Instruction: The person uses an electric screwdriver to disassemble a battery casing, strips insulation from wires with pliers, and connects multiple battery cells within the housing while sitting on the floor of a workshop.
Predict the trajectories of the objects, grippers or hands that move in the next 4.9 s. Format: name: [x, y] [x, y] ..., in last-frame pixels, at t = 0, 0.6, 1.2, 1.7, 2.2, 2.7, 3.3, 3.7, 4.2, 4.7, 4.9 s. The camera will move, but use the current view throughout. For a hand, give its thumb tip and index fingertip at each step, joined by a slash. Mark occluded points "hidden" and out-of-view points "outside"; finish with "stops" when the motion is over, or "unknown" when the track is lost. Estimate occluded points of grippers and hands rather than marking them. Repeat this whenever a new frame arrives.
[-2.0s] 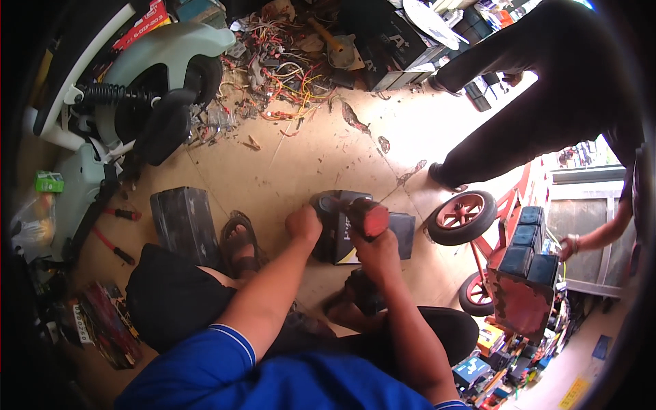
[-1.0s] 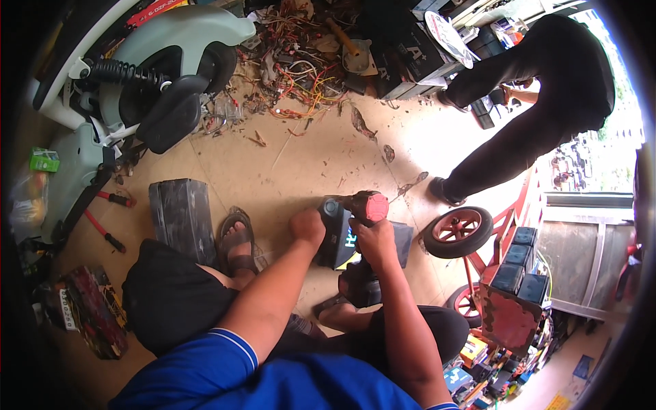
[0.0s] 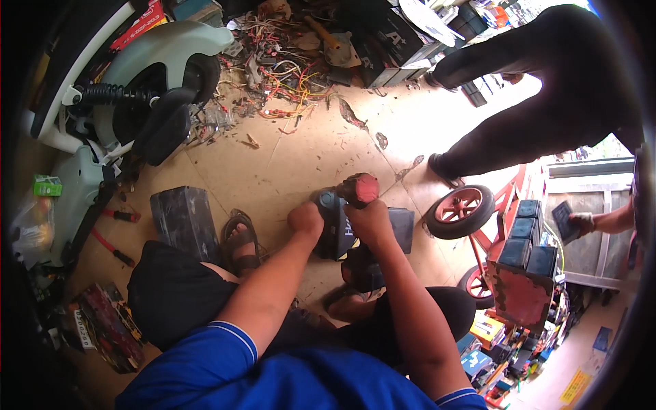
red and black cordless drill: [361, 197] [352, 191] [346, 189] [351, 193] [355, 192] [359, 193] [353, 190] [402, 198] [468, 289] [398, 317] [399, 311]
black casing half with printed label: [344, 228] [378, 226] [375, 225] [377, 227] [378, 226] [378, 229] [375, 227] [352, 224] [360, 220] [367, 224] [372, 227]
left hand: [312, 214]/[310, 213] [311, 210]/[304, 212] [308, 211]/[300, 212] [315, 214]/[307, 211] [312, 214]/[305, 211] [310, 212]/[302, 209] [311, 212]/[302, 212] [320, 214]/[309, 214] [320, 196]/[318, 203] [329, 188]/[319, 211] [333, 190]/[323, 214]
right hand: [349, 206]/[354, 209] [343, 205]/[349, 204] [342, 206]/[345, 206] [339, 204]/[346, 202] [341, 203]/[348, 201] [347, 204]/[352, 202] [345, 204]/[351, 201] [392, 216]/[390, 204] [461, 302]/[471, 285] [390, 322]/[401, 319] [394, 317]/[403, 316]

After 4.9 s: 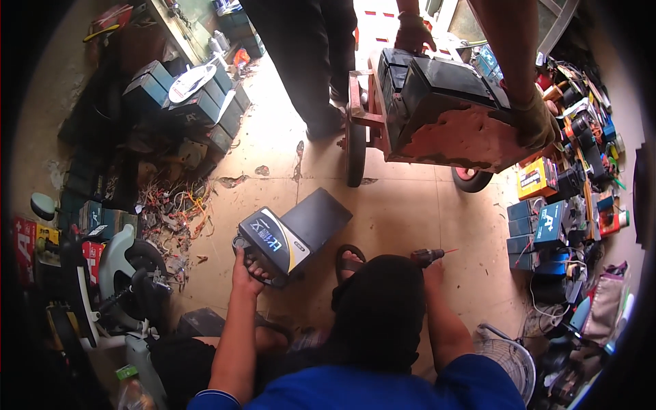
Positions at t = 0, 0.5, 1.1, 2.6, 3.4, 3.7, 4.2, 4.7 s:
black casing half with printed label: [292, 236] [308, 170] [330, 164] [267, 190] [219, 158] [219, 153] [222, 151] [208, 128]
left hand: [235, 244]/[245, 263] [276, 172]/[289, 180] [279, 203]/[293, 206] [167, 226]/[152, 196] [116, 217]/[135, 207] [121, 220]/[134, 212] [132, 217]/[130, 205] [150, 216]/[155, 209]
right hand: [425, 268]/[435, 258] [371, 190]/[373, 161] [313, 178]/[322, 170] [176, 193]/[165, 173] [223, 161]/[228, 163] [231, 151]/[232, 148] [247, 152]/[247, 156] [217, 160]/[214, 162]

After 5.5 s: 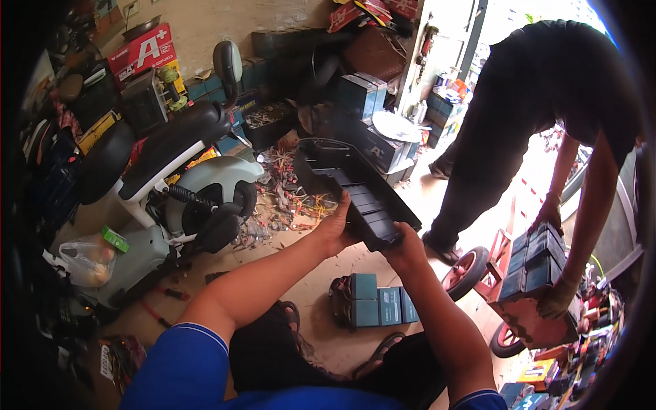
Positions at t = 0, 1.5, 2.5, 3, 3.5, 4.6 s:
black casing half with printed label: [356, 195] [329, 160] stops
black casing half with handle: [340, 301] [340, 301] [333, 319] [363, 335] [368, 295] [395, 308]
teal and black battery cell: [364, 287] [364, 287] [344, 299] [348, 294] hidden hidden
teal and black battery cell: [365, 313] [365, 313] [346, 327] [351, 319] [353, 278] [353, 278]
teal and black battery cell: [390, 305] [390, 305] [378, 315] [384, 309] [376, 253] [376, 253]
teal and black battery cell: [410, 304] [410, 304] [403, 310] [408, 304] [398, 266] [398, 266]
left hand: [345, 191]/[370, 203] [322, 234]/[318, 237] [318, 310]/[315, 321] [319, 309]/[322, 321] [323, 272]/[317, 275] [302, 229]/[305, 236]
right hand: [395, 222]/[384, 220] [432, 300]/[431, 302] [413, 306]/[410, 310] [423, 303]/[413, 312] [412, 288]/[413, 285] [451, 280]/[458, 261]

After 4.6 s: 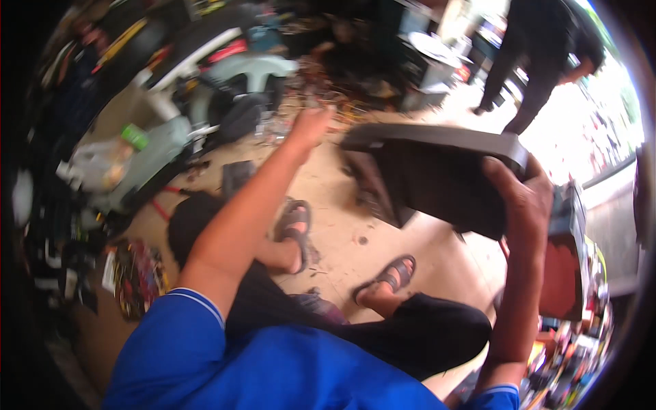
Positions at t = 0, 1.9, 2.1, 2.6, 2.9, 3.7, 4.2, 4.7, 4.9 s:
black casing half with handle: [436, 174] [307, 179] [329, 181] [304, 171] [308, 169] [296, 188] [301, 196] [313, 186] [313, 186]
metal cutting pliers: hidden hidden hidden hidden hidden [471, 293] [470, 276] [447, 199] [452, 167]
left hand: [341, 103]/[343, 113] [300, 144]/[292, 157] [296, 159]/[296, 159] [286, 161]/[291, 159] [302, 161]/[304, 158] [282, 182]/[277, 170] [285, 193]/[279, 174] [386, 190]/[397, 174] [396, 184]/[401, 176]
right hand: [497, 163]/[503, 156] [266, 193]/[271, 179] [289, 212]/[293, 203] [469, 268]/[476, 265] [478, 261]/[481, 263] [462, 301]/[464, 303] [465, 300]/[461, 298] [445, 214]/[453, 189] [449, 182]/[444, 166]

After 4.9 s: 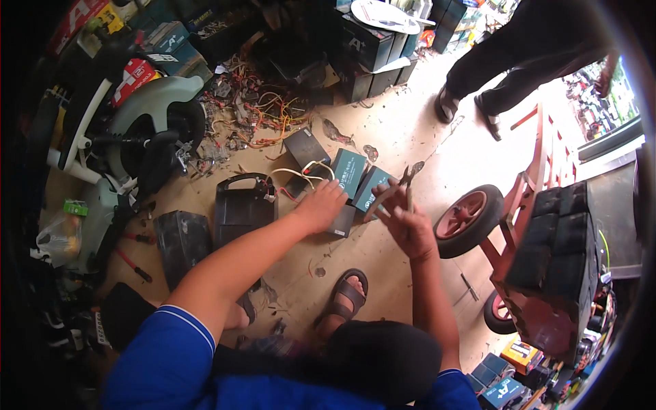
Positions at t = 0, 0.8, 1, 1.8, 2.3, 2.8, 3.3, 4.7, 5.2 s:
teal and black battery cell: [338, 219] [332, 218] [337, 213] [335, 212] [335, 205] stops
teal and black battery cell: [374, 190] [376, 209] [389, 216] [388, 237] stops
metal cutting pliers: [402, 184] [392, 165] [422, 211] [354, 255] [367, 261] [357, 251] [354, 248] [353, 253] [354, 255]
left hand: [335, 208]/[341, 195] [313, 203]/[312, 196] [341, 246]/[337, 235] [355, 231]/[354, 226] [354, 230]/[352, 226] [355, 230]/[351, 229] [352, 230]/[348, 229] [350, 235]/[347, 231] [351, 234]/[344, 233]
right hand: [399, 209]/[392, 183] [386, 178]/[393, 178] [410, 212]/[414, 212] [350, 260]/[343, 258] [354, 260]/[350, 266] [350, 251]/[340, 248] [347, 244]/[340, 255] [349, 261]/[344, 265] [347, 260]/[339, 264]

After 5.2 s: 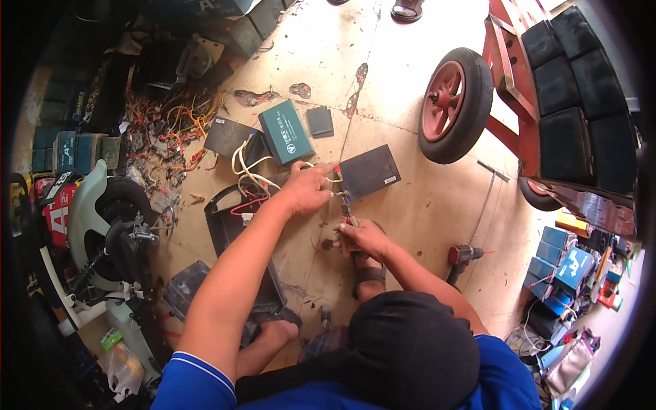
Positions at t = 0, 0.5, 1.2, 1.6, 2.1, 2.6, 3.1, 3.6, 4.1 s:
metal cutting pliers: [346, 212] [352, 209] [399, 186] [356, 188] [350, 177] stops
left hand: [327, 195]/[321, 196] [325, 194]/[317, 196] [351, 179]/[341, 173] [347, 158]/[341, 154] [345, 161]/[342, 155] [343, 162]/[338, 157] stops
right hand: [341, 223]/[337, 231] [351, 219]/[356, 226] [395, 176]/[386, 180] [351, 194]/[339, 195] [348, 182]/[336, 183] [347, 174]/[343, 188] stops

